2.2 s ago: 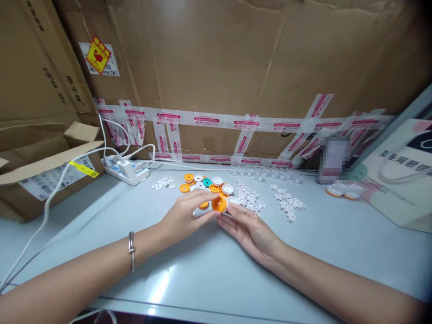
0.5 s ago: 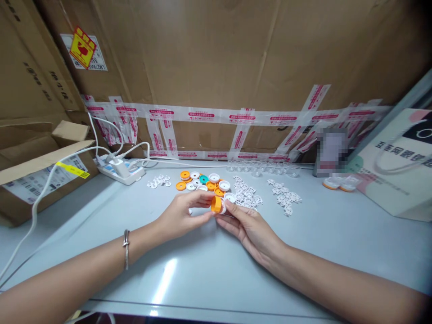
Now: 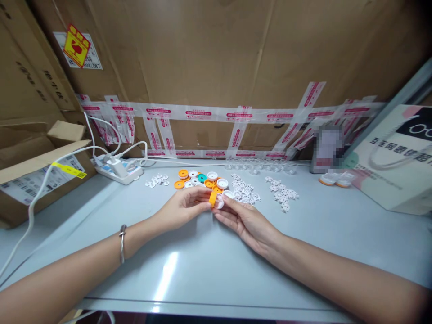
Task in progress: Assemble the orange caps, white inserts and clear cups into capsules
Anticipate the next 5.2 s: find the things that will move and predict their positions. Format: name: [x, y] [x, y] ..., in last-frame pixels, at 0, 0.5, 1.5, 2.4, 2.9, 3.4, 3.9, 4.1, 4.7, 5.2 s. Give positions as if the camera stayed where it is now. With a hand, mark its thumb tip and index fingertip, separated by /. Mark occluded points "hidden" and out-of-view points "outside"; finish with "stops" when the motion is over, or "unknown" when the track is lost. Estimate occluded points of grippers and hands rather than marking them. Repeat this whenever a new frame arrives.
orange cap: [214, 197] [213, 198] [214, 200] [215, 201] [215, 202] [213, 203] [212, 204] [211, 204] [211, 207] [211, 223]
left hand: [212, 205]/[216, 195] [211, 204]/[216, 193] [211, 207]/[216, 195] [212, 209]/[215, 196] [213, 208]/[215, 196] [210, 210]/[214, 196] [210, 213]/[216, 198] [210, 213]/[213, 199] [209, 214]/[214, 202] [210, 231]/[216, 223]
right hand: [222, 195]/[219, 199] [224, 195]/[218, 199] [221, 199]/[215, 202] [222, 197]/[215, 201] [221, 198]/[214, 202] [220, 201]/[212, 206] [222, 199]/[213, 202] [222, 201]/[213, 203] [218, 203]/[212, 206] [221, 216]/[224, 226]

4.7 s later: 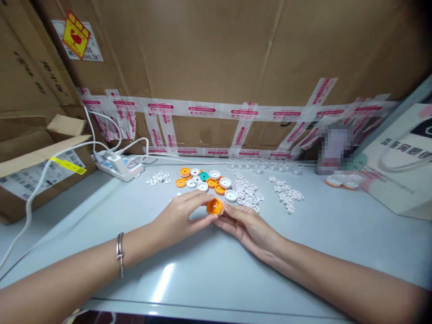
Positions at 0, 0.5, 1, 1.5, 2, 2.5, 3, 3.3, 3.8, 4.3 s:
orange cap: [215, 208] [215, 224] stops
white insert with stem: hidden hidden hidden [256, 169] [216, 197] [204, 188] [208, 193] [209, 188] [233, 185] [229, 187]
white perforated insert flap: hidden hidden hidden hidden hidden hidden hidden [251, 182] [236, 187] [231, 187]
left hand: [213, 215]/[218, 202] [213, 233]/[220, 224] [217, 236]/[221, 214] [214, 218]/[220, 200] [217, 203]/[220, 196] [208, 190]/[206, 189] [212, 197]/[208, 195] [211, 193]/[211, 189] [226, 194]/[245, 182] [224, 193]/[236, 184]
right hand: [223, 204]/[216, 207] [226, 217]/[228, 227] [278, 192]/[271, 188] [263, 168]/[267, 165] [226, 199]/[230, 197] [241, 175]/[241, 175] [249, 193]/[253, 192] [248, 182]/[255, 182] [234, 182]/[228, 175] [238, 187]/[229, 176]

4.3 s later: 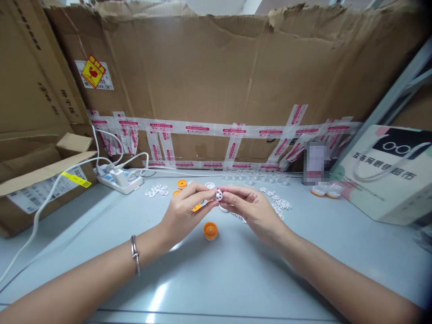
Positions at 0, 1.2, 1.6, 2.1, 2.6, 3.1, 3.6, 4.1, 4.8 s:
white perforated insert flap: hidden hidden hidden [236, 204] [225, 205] [219, 204] [218, 200] stops
left hand: [214, 201]/[222, 193] [220, 209]/[221, 213] [218, 205]/[219, 204] [215, 200]/[216, 201] [218, 205]/[220, 204] [216, 210]/[221, 203] [212, 207]/[218, 198] [213, 207]/[220, 199] [211, 208]/[216, 202]
right hand: [224, 195]/[217, 187] [222, 202]/[219, 198] [231, 191]/[227, 187] [238, 205]/[236, 206] [228, 205]/[226, 205] [222, 199]/[222, 198] [224, 198]/[219, 193] [223, 198]/[219, 193] [219, 203]/[220, 201]

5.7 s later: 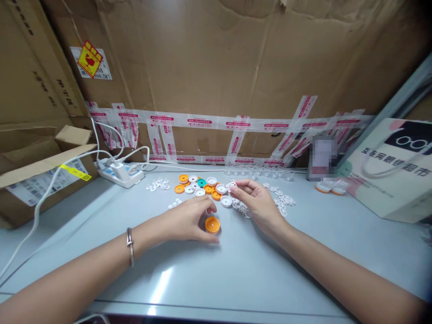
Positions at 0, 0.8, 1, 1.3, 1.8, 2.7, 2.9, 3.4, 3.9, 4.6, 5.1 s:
orange cap: [213, 225] [214, 214] [214, 215] [215, 215] [214, 215] [215, 201] [216, 203] [219, 203] [219, 203] [216, 205] [219, 207]
white insert with stem: [232, 187] [216, 208] [215, 208] [216, 209] [215, 210] [216, 193] [217, 195] [220, 195] [220, 195] [219, 197] [222, 200]
clear plastic cup: hidden hidden hidden hidden hidden [252, 173] [249, 166] [220, 190] [220, 192] [220, 195] [224, 198]
left hand: [218, 240]/[217, 216] [218, 221]/[219, 210] [218, 221]/[220, 209] [217, 222]/[220, 210] [217, 224]/[219, 211] [219, 209]/[214, 196] [220, 211]/[214, 198] [223, 211]/[223, 197] [224, 210]/[228, 198] [223, 210]/[225, 196] [225, 212]/[215, 195]
right hand: [230, 187]/[233, 185] [216, 207]/[215, 204] [216, 210]/[214, 207] [218, 209]/[215, 211] [218, 210]/[215, 213] [249, 176]/[250, 171] [247, 168]/[248, 162] [226, 193]/[222, 182] [224, 197]/[220, 187] [219, 199]/[222, 195] [220, 196]/[228, 195]

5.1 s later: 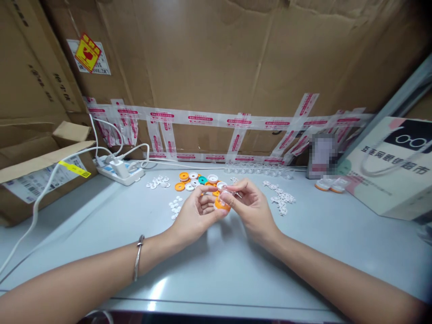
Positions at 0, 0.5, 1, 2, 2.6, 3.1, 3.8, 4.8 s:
orange cap: [222, 204] [221, 207] [221, 201] [221, 201] [221, 202] [222, 200] [217, 194] [239, 178]
white insert with stem: [225, 197] [225, 199] [223, 192] [222, 192] [223, 193] [225, 193] [214, 186] hidden
clear plastic cup: [226, 195] [226, 197] [223, 190] [223, 190] [223, 191] [226, 191] [212, 183] [244, 176]
left hand: [228, 209]/[217, 192] [232, 212]/[221, 195] [229, 207]/[219, 188] [223, 203]/[218, 187] [221, 201]/[220, 186] [225, 203]/[225, 189] [220, 195]/[225, 192] [221, 202]/[216, 181]
right hand: [223, 193]/[230, 192] [219, 197]/[229, 194] [227, 193]/[227, 189] [226, 191]/[225, 183] [230, 188]/[230, 186] [230, 191]/[233, 189] [224, 192]/[215, 191] [242, 173]/[241, 172]

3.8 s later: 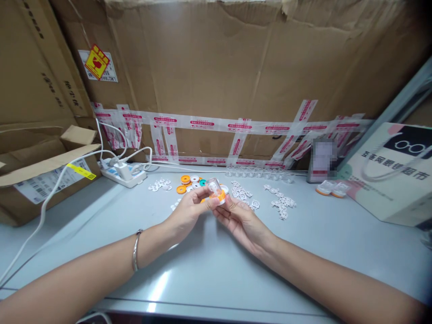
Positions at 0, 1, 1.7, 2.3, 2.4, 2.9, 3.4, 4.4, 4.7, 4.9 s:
orange cap: [219, 197] [239, 182] [287, 186] [310, 188] [311, 188] [315, 188] stops
white insert with stem: [215, 189] hidden hidden hidden hidden hidden [318, 184] stops
clear plastic cup: [214, 186] [244, 180] [291, 182] [314, 182] [314, 183] [316, 183] stops
small white plastic gear: hidden hidden hidden hidden [166, 184] [189, 169] [218, 204] [221, 215] [221, 214] [224, 210]
orange cap: [181, 190] [181, 190] [181, 190] [181, 190] [181, 190] [181, 190] [181, 190] [182, 188] [214, 197] [219, 212]
left hand: [221, 198]/[226, 195] [222, 205]/[218, 185] [202, 181]/[204, 174] [162, 184]/[164, 183] [165, 187]/[166, 185] [185, 171]/[184, 172] [217, 207]/[213, 211] [184, 191]/[182, 188] [213, 204]/[215, 193] [222, 220]/[225, 213]
right hand: [225, 195]/[217, 194] [243, 177]/[242, 176] unknown

